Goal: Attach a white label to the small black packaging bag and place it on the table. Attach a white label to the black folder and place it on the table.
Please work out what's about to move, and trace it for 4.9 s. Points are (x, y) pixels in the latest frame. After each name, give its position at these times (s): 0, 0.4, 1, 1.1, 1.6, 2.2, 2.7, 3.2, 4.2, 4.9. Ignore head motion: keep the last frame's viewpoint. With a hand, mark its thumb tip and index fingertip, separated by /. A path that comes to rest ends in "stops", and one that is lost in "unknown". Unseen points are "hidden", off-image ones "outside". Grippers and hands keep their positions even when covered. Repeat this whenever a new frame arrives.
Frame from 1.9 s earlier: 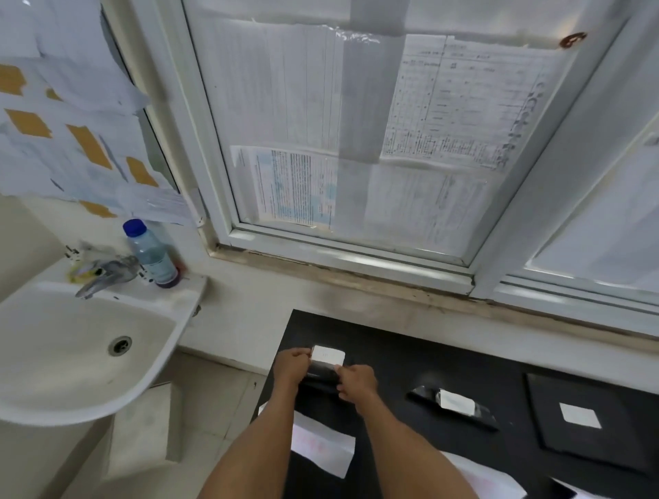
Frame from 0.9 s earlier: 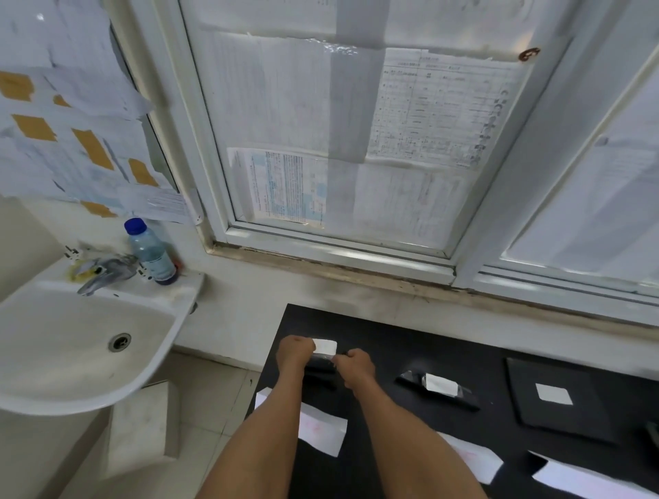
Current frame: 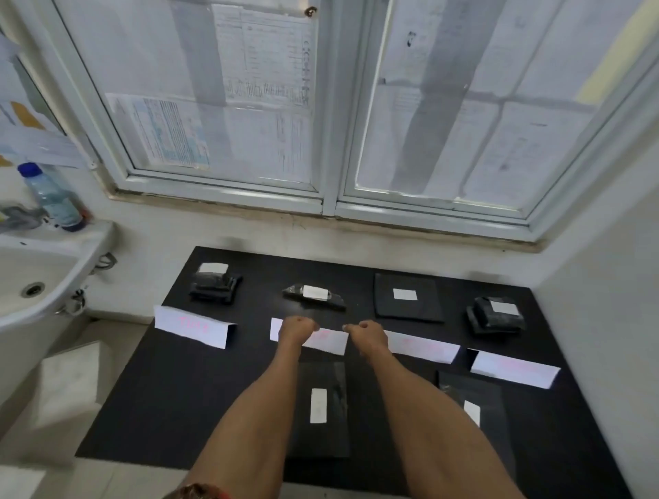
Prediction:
small black box-shaped packet with white label: (212, 274) (212, 274) (212, 274) (212, 274) (212, 274) (212, 274) (212, 274) (212, 274) (205, 270) (288, 270)
flat black folder with white label: (318, 407) (326, 413) (325, 403) (325, 395) (365, 299) (334, 270) (317, 256) (231, 218) (173, 225) (202, 248)
left hand: (318, 328)/(314, 328) (302, 394)/(295, 397) (298, 395)/(299, 394) (299, 382)/(299, 379) (334, 286)/(306, 282) (301, 276)/(304, 260) (303, 263)/(286, 249) (215, 230)/(204, 223) (162, 238)/(162, 233) (192, 258)/(194, 253)
right hand: (343, 326)/(353, 327) (341, 394)/(348, 399) (335, 397)/(346, 406) (338, 387)/(347, 396) (379, 309)/(377, 299) (375, 290)/(382, 277) (354, 278)/(360, 266) (279, 238)/(282, 233) (200, 278)/(214, 260) (284, 280)/(297, 266)

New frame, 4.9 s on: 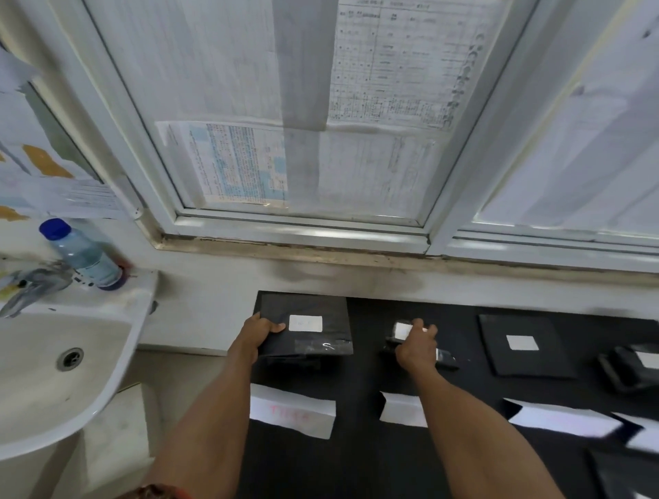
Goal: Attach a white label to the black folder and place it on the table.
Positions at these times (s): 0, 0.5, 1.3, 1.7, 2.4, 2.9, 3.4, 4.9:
small black box-shaped packet with white label: (402, 334) (435, 344) (416, 324) (411, 321) (418, 319) (418, 319) hidden hidden
flat black folder with white label: (305, 324) (305, 341) stops
narrow tapered black packet with white label: (441, 358) (441, 358) (441, 358) (441, 358) (415, 353) (410, 338) (414, 317) (420, 323)
left hand: (285, 330)/(282, 318) (282, 344)/(275, 336) (282, 352)/(270, 339) (281, 354)/(266, 340) (281, 354)/(267, 342) (281, 354)/(267, 337) (279, 358)/(264, 341) (469, 383)/(451, 356)
right hand: (401, 350)/(412, 328) (428, 354)/(447, 337) (418, 343)/(423, 315) (421, 335)/(420, 309) (420, 363)/(419, 336) (420, 347)/(415, 325) (422, 327)/(424, 309) (607, 410)/(620, 380)

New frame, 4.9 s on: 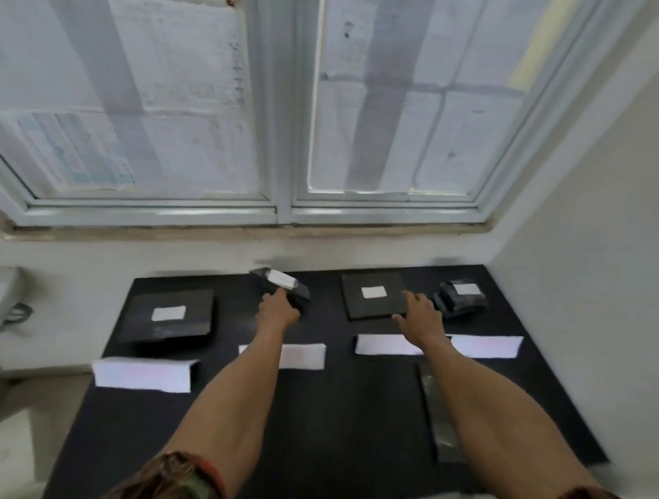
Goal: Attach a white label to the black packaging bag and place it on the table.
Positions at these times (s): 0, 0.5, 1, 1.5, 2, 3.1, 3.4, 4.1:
glossy black packaging bag with white label: (444, 417) (444, 417) (456, 415) (455, 426) (463, 388) (376, 299) stops
left hand: (291, 313)/(284, 297) (418, 391)/(407, 377) (467, 424)/(453, 422) (471, 427)/(462, 428) (491, 401)/(474, 394) (369, 302)/(364, 307) (370, 298)/(364, 307) (384, 278)/(370, 290)
right hand: (394, 314)/(406, 292) (490, 407)/(492, 384) (497, 396)/(501, 398) (497, 413)/(499, 416) (505, 363)/(500, 371) (421, 296)/(411, 287) (416, 290)/(408, 282) (405, 287)/(411, 287)

